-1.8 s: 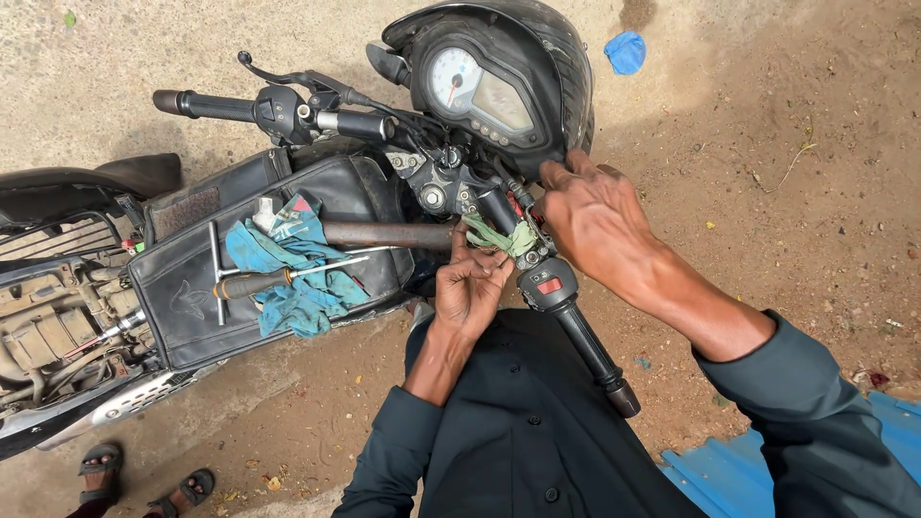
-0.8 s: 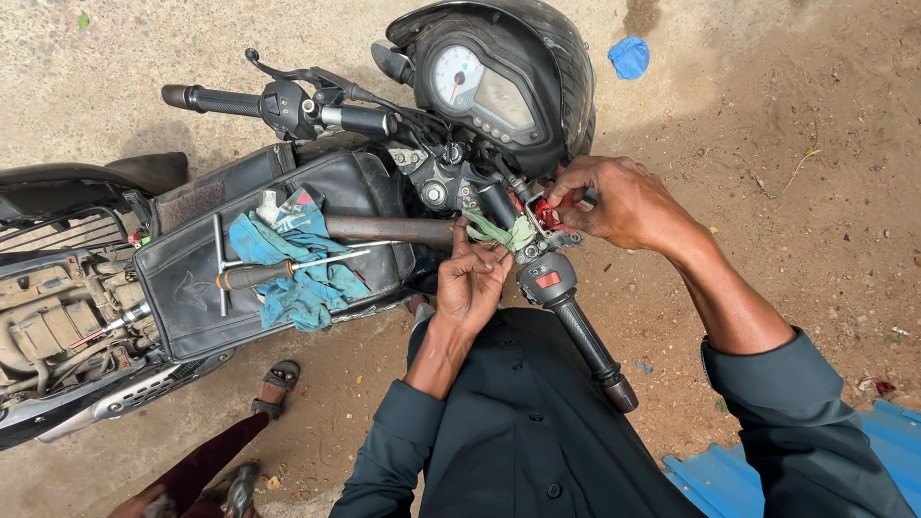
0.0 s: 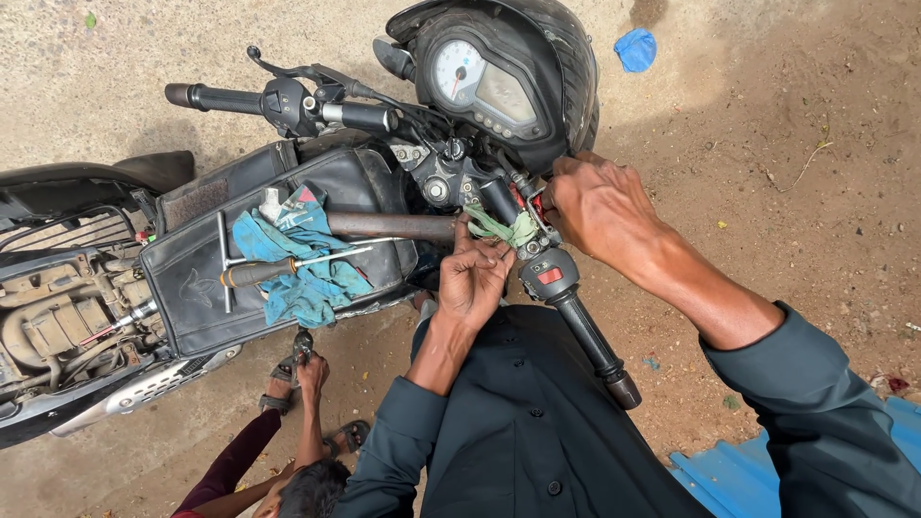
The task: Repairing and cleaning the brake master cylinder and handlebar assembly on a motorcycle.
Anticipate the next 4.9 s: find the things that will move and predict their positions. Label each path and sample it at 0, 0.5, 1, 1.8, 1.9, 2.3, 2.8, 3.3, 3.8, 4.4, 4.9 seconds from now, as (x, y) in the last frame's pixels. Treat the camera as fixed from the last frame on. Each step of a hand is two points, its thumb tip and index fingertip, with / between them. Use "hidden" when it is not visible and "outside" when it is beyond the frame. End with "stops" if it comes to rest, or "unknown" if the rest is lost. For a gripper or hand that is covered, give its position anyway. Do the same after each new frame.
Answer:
right hand: (564, 207)/(571, 200) (580, 230)/(559, 212) (568, 218)/(558, 199) (566, 212)/(559, 197) (571, 214)/(561, 202) (582, 213)/(557, 204) (584, 209)/(560, 197) (560, 210)/(551, 194) (560, 194)/(569, 208) (566, 204)/(551, 198) (580, 217)/(565, 202)

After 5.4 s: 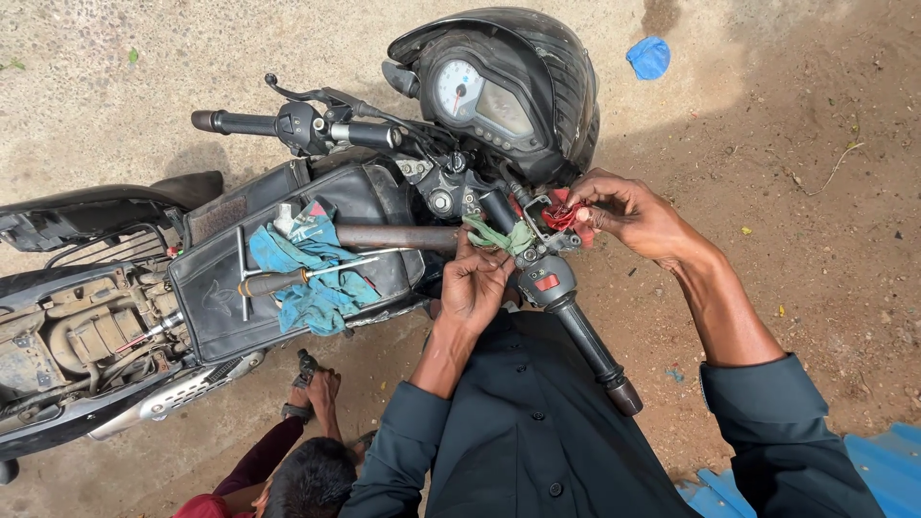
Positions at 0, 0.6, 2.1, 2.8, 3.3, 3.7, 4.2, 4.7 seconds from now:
red cloth rag: (564, 216) (561, 213) (701, 246) outside (855, 274) (846, 256) (854, 263) (836, 260)
left hand: (491, 265)/(481, 211) (493, 259)/(482, 211) (505, 276)/(502, 244) (781, 293)/(750, 272) (763, 261)/(779, 259) (791, 262)/(797, 242) (833, 267)/(843, 245) (832, 263)/(820, 243)
right hand: (580, 223)/(567, 212) (577, 217)/(568, 210) (762, 270)/(759, 249) outside outside (916, 268)/outside (899, 268)/(903, 252) (874, 264)/outside

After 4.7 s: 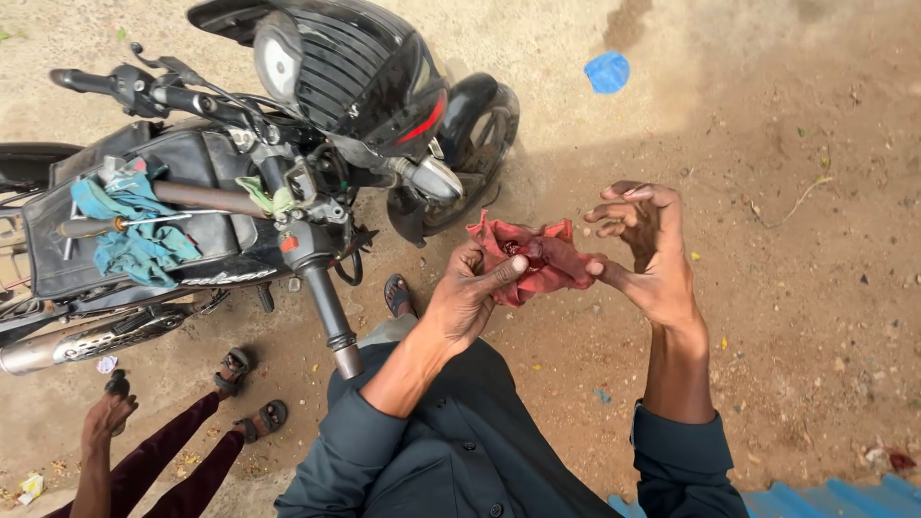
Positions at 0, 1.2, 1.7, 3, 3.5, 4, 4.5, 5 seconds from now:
red cloth rag: (534, 259) (313, 233) (318, 230) (300, 214) (307, 218) stops
left hand: (523, 261)/(531, 241) (324, 234)/(322, 214) (336, 225)/(322, 210) (339, 230)/(330, 207) (335, 228)/(324, 205) (336, 225)/(327, 204) stops
right hand: (576, 270)/(612, 202) (268, 173)/(260, 160) (267, 180)/(254, 179) (267, 183)/(256, 167) (267, 182)/(265, 174) (259, 189)/(258, 184) (271, 189)/(245, 182) (270, 187)/(259, 183)

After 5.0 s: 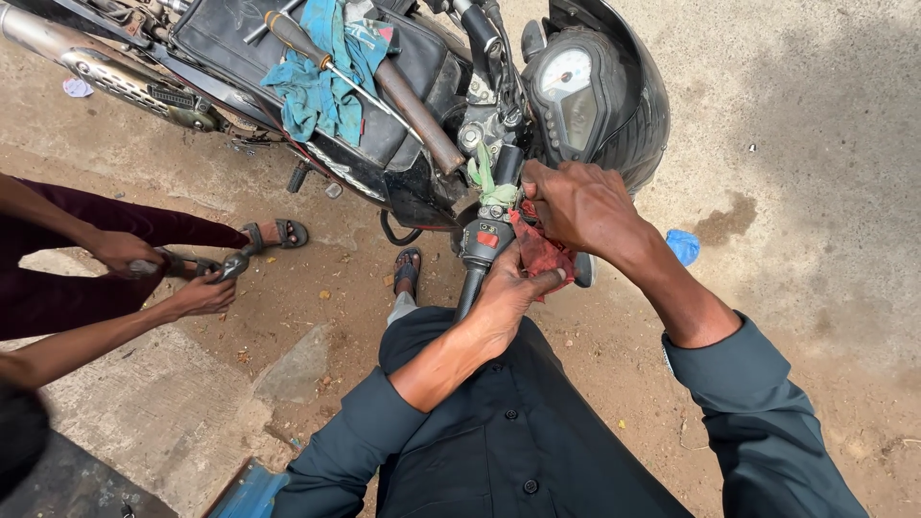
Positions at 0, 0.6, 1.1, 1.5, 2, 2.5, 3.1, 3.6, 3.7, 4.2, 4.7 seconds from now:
red cloth rag: (541, 248) (549, 239) (549, 244) (547, 251) (552, 247) (558, 240) (544, 236) (546, 249) (547, 251) (557, 250) (565, 245)
left hand: (564, 274)/(559, 245) (565, 278)/(561, 240) (566, 278)/(564, 246) (566, 275)/(562, 246) (567, 275)/(562, 243) (567, 273)/(563, 239) (563, 267)/(561, 235) (560, 271)/(560, 238) (560, 269)/(558, 237) (554, 265)/(555, 232) (543, 252)/(557, 235)
right hand: (546, 201)/(537, 186) (555, 198)/(556, 180) (544, 207)/(545, 190) (546, 193)/(556, 193) (547, 197)/(558, 188) (550, 181)/(549, 179) (552, 191)/(541, 164) (542, 193)/(553, 191) (542, 188)/(553, 186) (547, 202)/(549, 194) (573, 194)/(567, 190)

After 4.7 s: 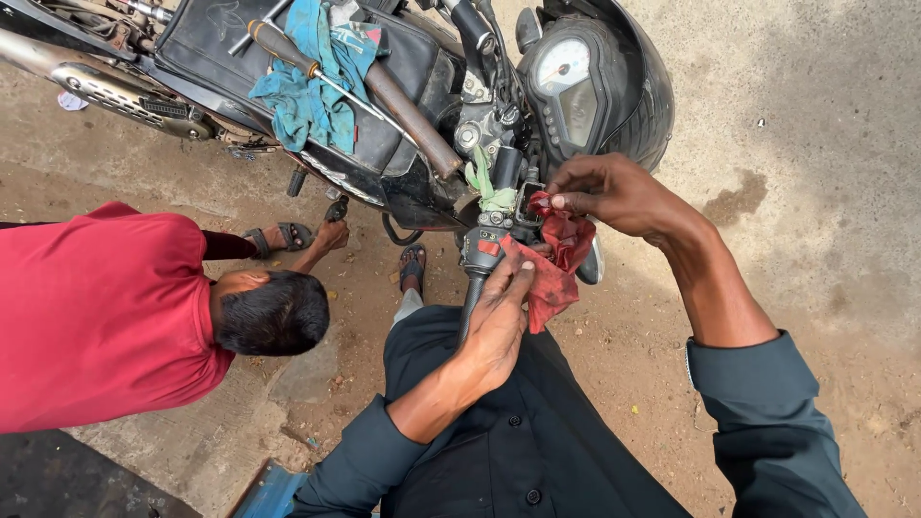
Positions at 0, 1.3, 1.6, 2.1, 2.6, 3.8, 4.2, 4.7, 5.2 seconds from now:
red cloth rag: (551, 259) (551, 261) (562, 266) (549, 265) (539, 298) (560, 253) stops
left hand: (528, 268)/(543, 248) (530, 279)/(534, 210) (525, 295)/(545, 239) (544, 274)/(554, 242) (537, 273)/(557, 266) (535, 233)/(563, 228) stops
right hand: (556, 206)/(550, 201) (586, 276)/(593, 256) (599, 268)/(608, 257) (567, 289)/(565, 271) (568, 262)/(560, 229) (545, 217)/(527, 209) (550, 215)/(526, 207) (558, 211)/(525, 205) (568, 211)/(524, 205)

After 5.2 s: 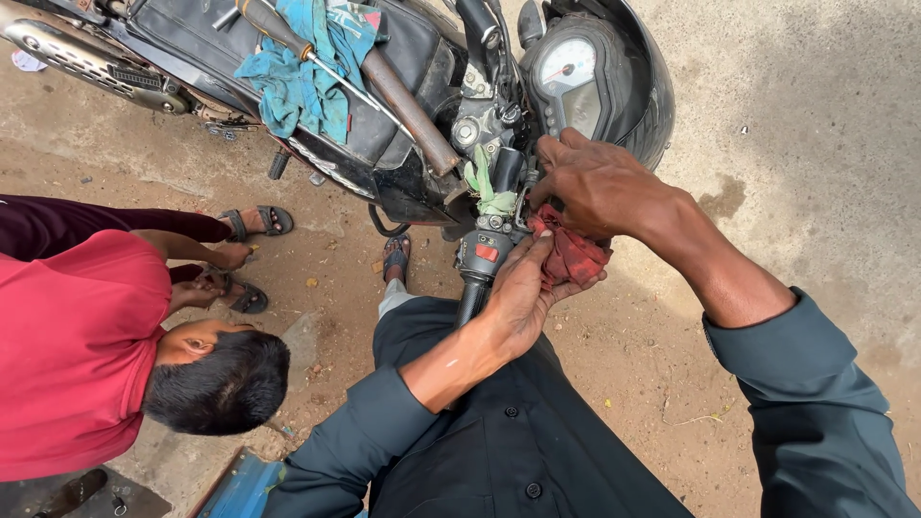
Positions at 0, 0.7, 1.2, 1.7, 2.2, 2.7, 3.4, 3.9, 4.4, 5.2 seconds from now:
red cloth rag: (570, 252) (571, 252) (571, 250) (567, 245) (569, 250) (574, 255) (571, 244) (567, 252) (576, 246) (592, 249)
left hand: (544, 230)/(571, 226) (545, 229)/(579, 230) (545, 230)/(569, 223) (539, 221)/(569, 226) (545, 224)/(577, 230) (559, 242)/(572, 230) (563, 245)/(567, 227) (566, 261)/(559, 230) (551, 264)/(558, 217) (565, 256)/(568, 227)
right hand: (575, 211)/(530, 202) (559, 211)/(536, 201) (576, 211)/(537, 204) (581, 200)/(540, 197) (566, 218)/(542, 213) (552, 200)/(555, 194) (560, 204)/(557, 198) (604, 244)/(608, 227) (586, 274)/(607, 258) (610, 246)/(616, 215)

